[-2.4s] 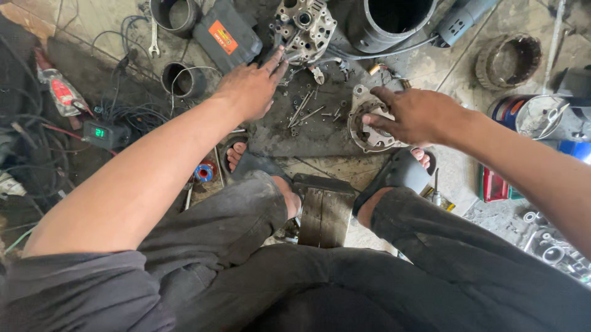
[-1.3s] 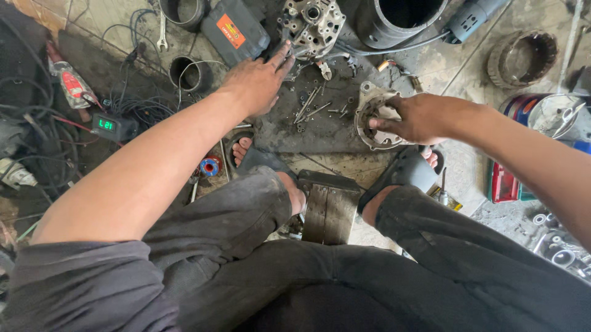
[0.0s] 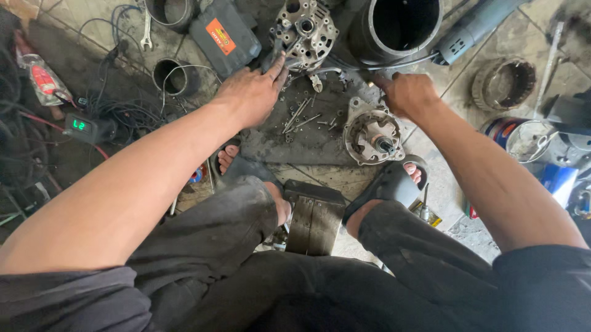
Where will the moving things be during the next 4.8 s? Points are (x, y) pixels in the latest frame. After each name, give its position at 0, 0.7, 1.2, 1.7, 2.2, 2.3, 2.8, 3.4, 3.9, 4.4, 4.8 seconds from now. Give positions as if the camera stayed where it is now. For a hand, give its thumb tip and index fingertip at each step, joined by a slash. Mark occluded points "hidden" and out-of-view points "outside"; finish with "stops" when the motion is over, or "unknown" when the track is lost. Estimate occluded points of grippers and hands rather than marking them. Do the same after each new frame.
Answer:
wired plug connector with small test bulb: (372, 83) (427, 123) (375, 142) (373, 165) (371, 163) (369, 154) (319, 120) (275, 116) (269, 110) stops
metal impact driver with bit: (425, 208) (425, 208) (425, 208) (425, 208) (425, 208) (425, 208) (425, 208) (425, 208) (425, 208) (434, 205) (454, 202)
left hand: (262, 97)/(282, 67) (262, 109)/(266, 78) (361, 171)/(371, 126) (363, 199)/(388, 179) (362, 195)/(387, 173) (361, 184)/(377, 163) (314, 131)/(309, 116) (253, 146)/(262, 132) (246, 149)/(256, 128) stops
right hand: (393, 91)/(376, 73) (433, 94)/(445, 82) (405, 130)/(405, 130) (369, 135)/(366, 128) (366, 133)/(362, 130) (371, 130)/(367, 128) (473, 51)/(471, 56) (447, 46)/(463, 52) (443, 133)/(449, 140) (426, 206)/(434, 201) (448, 197)/(452, 198)

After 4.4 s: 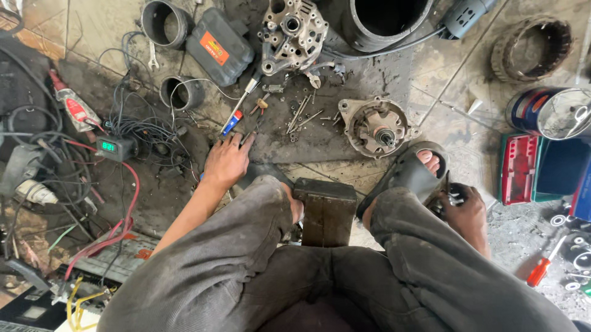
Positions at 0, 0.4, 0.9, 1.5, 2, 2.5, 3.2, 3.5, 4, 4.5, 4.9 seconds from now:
red-handled flat screwdriver: (546, 262) (546, 262) (546, 262) (546, 262) hidden hidden hidden hidden (462, 191) (348, 167) (332, 152)
metal impact driver with bit: (444, 198) (467, 194) (457, 191) (461, 204) stops
left hand: (244, 157)/(251, 135) (243, 157)/(251, 134) (242, 160)/(250, 136) (240, 161)/(248, 136) (241, 159)/(248, 133) (240, 159)/(247, 134) (240, 161)/(247, 135) (246, 160)/(238, 136) (276, 179)/(281, 131) (328, 166)/(331, 138) (298, 151)/(295, 127)
right hand: (444, 195)/(453, 189) (469, 184)/(474, 185) (465, 168)/(463, 171) (505, 213)/(511, 214) (543, 219)/(586, 223) (533, 224)/(552, 228) (559, 199)/(582, 194) (566, 200)/(590, 191) outside/(586, 50) (427, 95)/(421, 95) (399, 136)/(396, 128)

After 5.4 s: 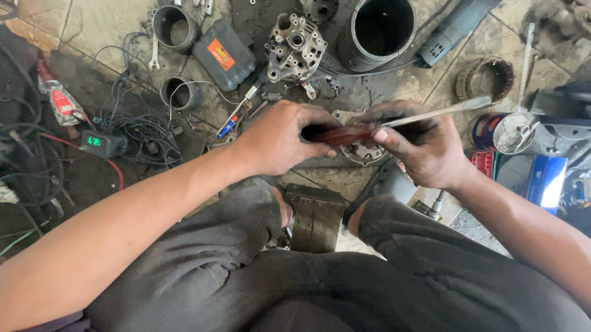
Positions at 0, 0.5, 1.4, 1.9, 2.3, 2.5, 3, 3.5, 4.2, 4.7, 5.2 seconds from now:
red-handled flat screwdriver: (380, 126) (447, 123) (398, 147) (389, 141) (391, 139) (401, 133) hidden hidden hidden (430, 165) (430, 165)
left hand: (330, 157)/(334, 129) (247, 94)/(249, 80) (252, 160)/(254, 152) (252, 164)/(254, 158) (253, 164)/(255, 158) (253, 164)/(254, 158) (254, 167)/(255, 159) stops
right hand: (376, 134)/(368, 118) (433, 108)/(429, 119) (367, 162)/(377, 138) (364, 157)/(385, 126) (368, 157)/(398, 124) (379, 145)/(409, 117) (422, 173)/(435, 165) (363, 156)/(368, 126) (363, 153)/(391, 120) (358, 163)/(373, 127) (347, 133)/(353, 110)

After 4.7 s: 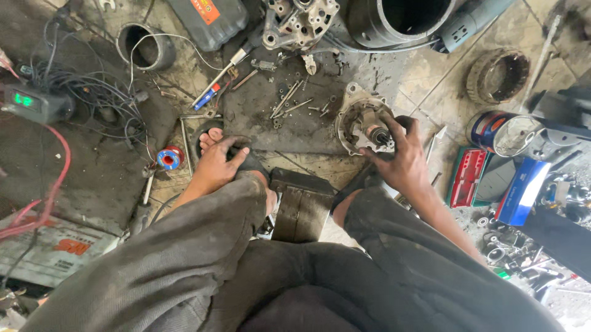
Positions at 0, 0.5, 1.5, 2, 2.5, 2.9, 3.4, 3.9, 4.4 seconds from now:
alternator front housing with rotor and shaft: (367, 124) (359, 121) (363, 109) (360, 106) (364, 108) (366, 110) (364, 106) (364, 107) (367, 103)
left hand: (246, 152)/(243, 140) (243, 149)/(241, 139) (240, 143)/(236, 136) stops
right hand: (362, 153)/(384, 115) (355, 119)/(365, 93) (373, 82)/(377, 88) (363, 78)/(369, 80) (371, 98)/(401, 66) (373, 105)/(398, 79) (389, 116)/(406, 102) (390, 115)/(407, 102) (436, 144)/(451, 145)

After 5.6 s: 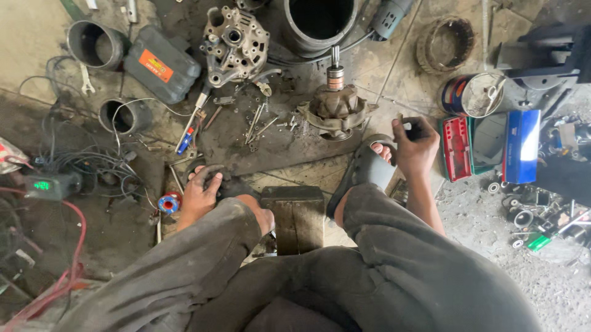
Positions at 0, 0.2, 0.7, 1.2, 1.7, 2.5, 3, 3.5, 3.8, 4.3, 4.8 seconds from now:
alternator front housing with rotor and shaft: (336, 109) (336, 109) (336, 109) (336, 109) (336, 109) (336, 109) (322, 95) (327, 109) (323, 129) (321, 132) (275, 116)
wired plug connector with small test bulb: (200, 120) (200, 120) (200, 120) (200, 120) (200, 120) (175, 142) (176, 157) (179, 158) hidden hidden hidden
left hand: (219, 176)/(220, 169) (217, 176)/(218, 169) (217, 176)/(218, 169) (212, 179)/(212, 172) (200, 175)/(200, 167) (165, 154)/(153, 150) (158, 186)/(153, 176) (214, 166)/(202, 143) (278, 157)/(266, 107) (295, 141)/(284, 140) (234, 141)/(227, 140)
right hand: (394, 121)/(399, 124) (415, 137)/(421, 143) (437, 193)/(467, 200) (442, 182)/(478, 187) (363, 133)/(401, 100) (295, 65)/outside (290, 60)/(306, 54) (298, 96)/(313, 88) (304, 137)/(305, 107) (292, 136)/(295, 134) (284, 90)/(282, 110)

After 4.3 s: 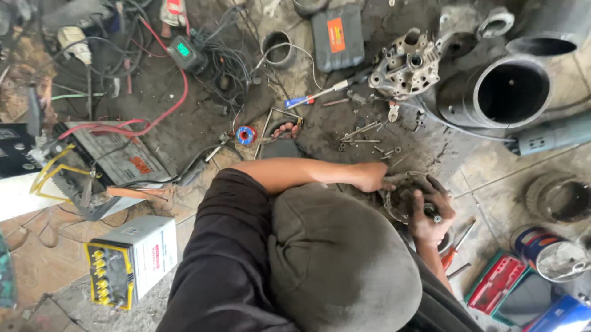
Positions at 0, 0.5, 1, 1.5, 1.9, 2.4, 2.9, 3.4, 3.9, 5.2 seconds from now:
alternator front housing with rotor and shaft: (415, 199) (413, 163) (345, 44) (200, 31) (200, 21) (188, 21) stops
left hand: (394, 189)/(381, 177) (380, 156)/(370, 148) (278, 55)/(276, 51) (184, 56)/(191, 52) (201, 57)/(198, 56) (200, 61)/(200, 57) (193, 59)/(191, 52) (181, 57)/(160, 51) (175, 58)/(170, 64) (148, 54)/(124, 56)
right hand: (416, 190)/(419, 191) (463, 160)/(442, 171) outside/(390, 33) outside/(208, 15) outside/(201, 6) (176, 16)/(180, 5) (264, 20)/(278, 17) (274, 23)/(298, 25) (253, 53)/(259, 48) (246, 8)/(247, 16)

